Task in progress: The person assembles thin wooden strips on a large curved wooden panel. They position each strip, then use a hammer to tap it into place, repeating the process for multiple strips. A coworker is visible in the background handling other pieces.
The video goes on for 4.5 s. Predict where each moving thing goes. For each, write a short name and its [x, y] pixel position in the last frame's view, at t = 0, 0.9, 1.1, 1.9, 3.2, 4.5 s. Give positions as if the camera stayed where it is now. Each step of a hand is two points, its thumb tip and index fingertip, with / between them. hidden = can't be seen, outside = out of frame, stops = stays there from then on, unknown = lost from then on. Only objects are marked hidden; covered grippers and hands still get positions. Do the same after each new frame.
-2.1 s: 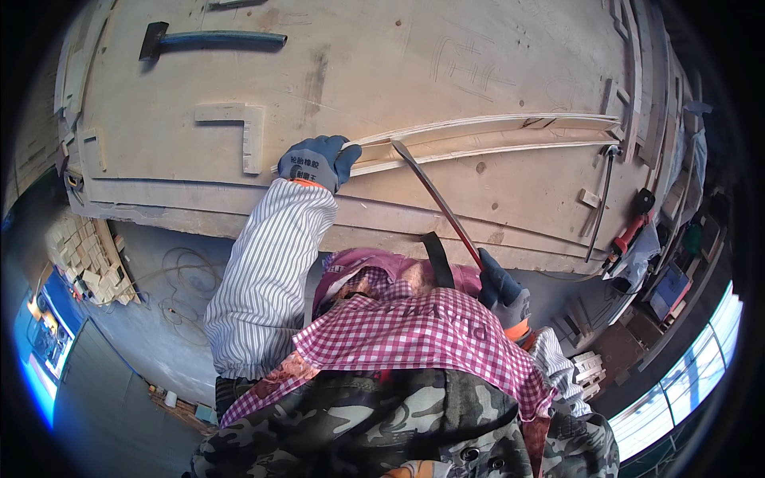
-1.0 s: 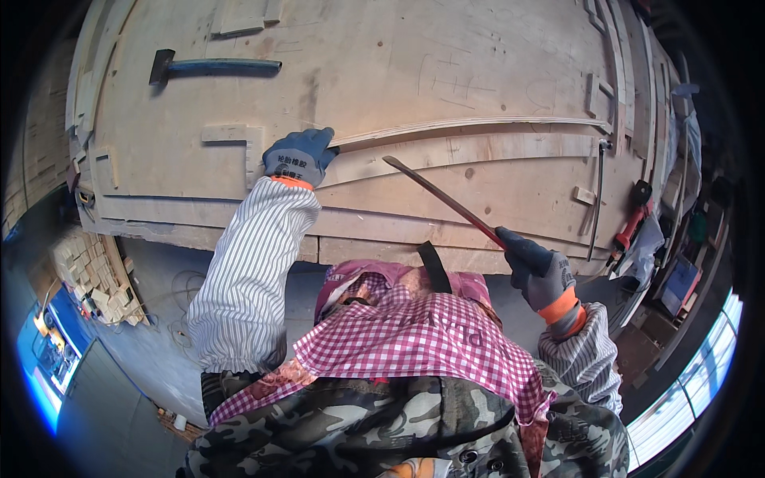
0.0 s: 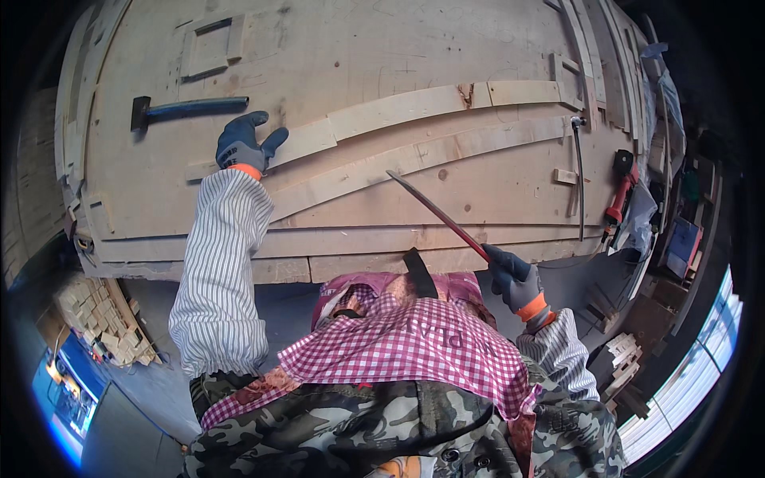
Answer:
red pry bar: [447, 220] [487, 279] [496, 275] [587, 173] [598, 184] [598, 184]
thin curved wooden strip: [412, 158] [416, 161] [449, 154] [472, 124] [525, 229] [492, 262]
left hand: [275, 134]/[256, 120] [439, 192]/[433, 157] [450, 192]/[445, 153] [450, 140]/[442, 112] [483, 210]/[481, 186] [490, 252]/[486, 217]
right hand: [494, 268]/[486, 248] [503, 321]/[502, 307] [507, 316]/[505, 305] [579, 214]/[586, 201] [562, 194]/[570, 188] [540, 208]/[541, 207]

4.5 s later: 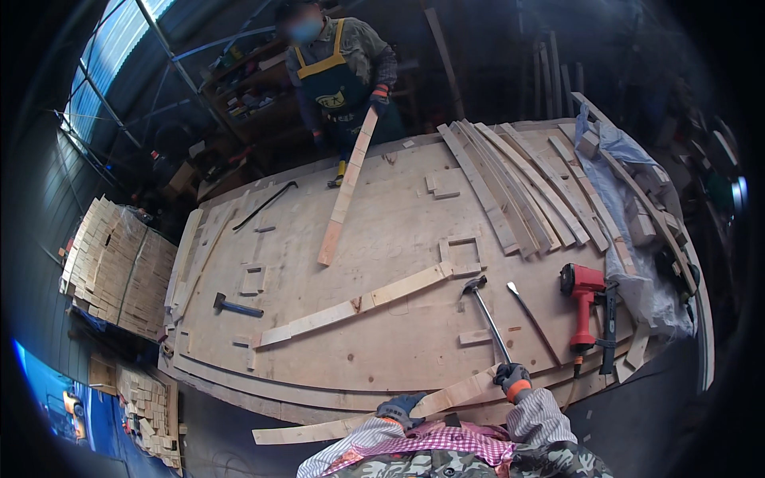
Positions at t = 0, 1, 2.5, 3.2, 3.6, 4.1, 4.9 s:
thin curved wooden strip: [394, 417] [390, 410] [402, 377] [401, 388] [408, 392] [386, 382] [378, 362]
left hand: [424, 420]/[423, 393] [419, 411]/[411, 384] [414, 393]/[403, 361] [406, 402]/[397, 372] [411, 406]/[405, 377] [395, 395]/[386, 369] [391, 369]/[387, 344]
right hand: [496, 376]/[498, 375] [487, 355]/[493, 353] [510, 337]/[512, 333] [482, 343]/[484, 336] [483, 346]/[490, 341] [545, 378]/[549, 369] [480, 329]/[483, 318]

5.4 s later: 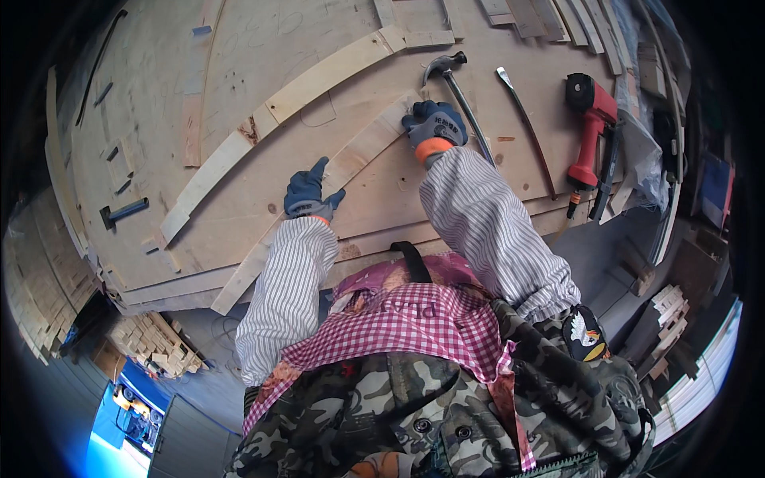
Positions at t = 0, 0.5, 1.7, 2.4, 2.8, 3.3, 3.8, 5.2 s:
steel claw hammer: [466, 109] [466, 109] [442, 110] [460, 73] [434, 109] [447, 106] [367, 155] [372, 146]
right hand: [407, 121]/[419, 112] [427, 128]/[424, 118] [457, 128]/[444, 151] [469, 118]/[462, 103] [459, 127]/[451, 103] [468, 131]/[463, 106] [395, 170]/[386, 155] [399, 160]/[382, 141]

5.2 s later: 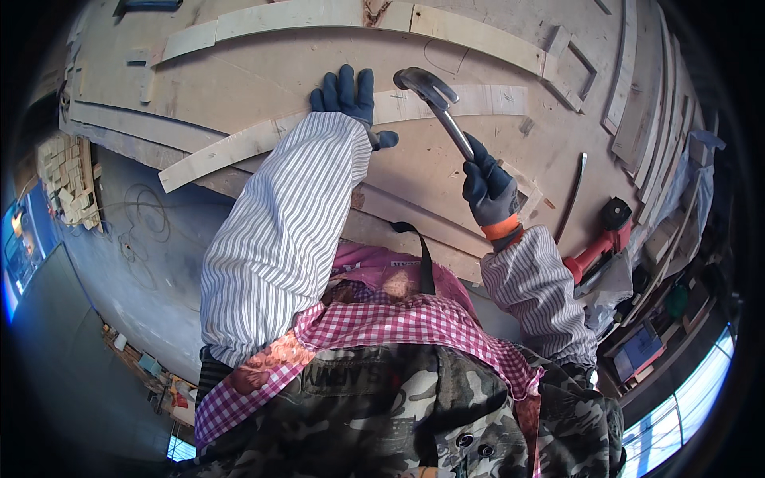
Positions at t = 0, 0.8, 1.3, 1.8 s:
steel claw hammer: [452, 127] [448, 129] [423, 160] [459, 215]
thin curved wooden strip: [349, 114] [327, 125] [347, 112] [364, 91]
left hand: [389, 139]/[365, 75] [389, 142]/[371, 81] [234, 159]/[232, 122] [304, 130]/[302, 76]
right hand: [462, 157]/[463, 131] [451, 166]/[457, 149] [411, 189]/[414, 176] [443, 239]/[443, 224]

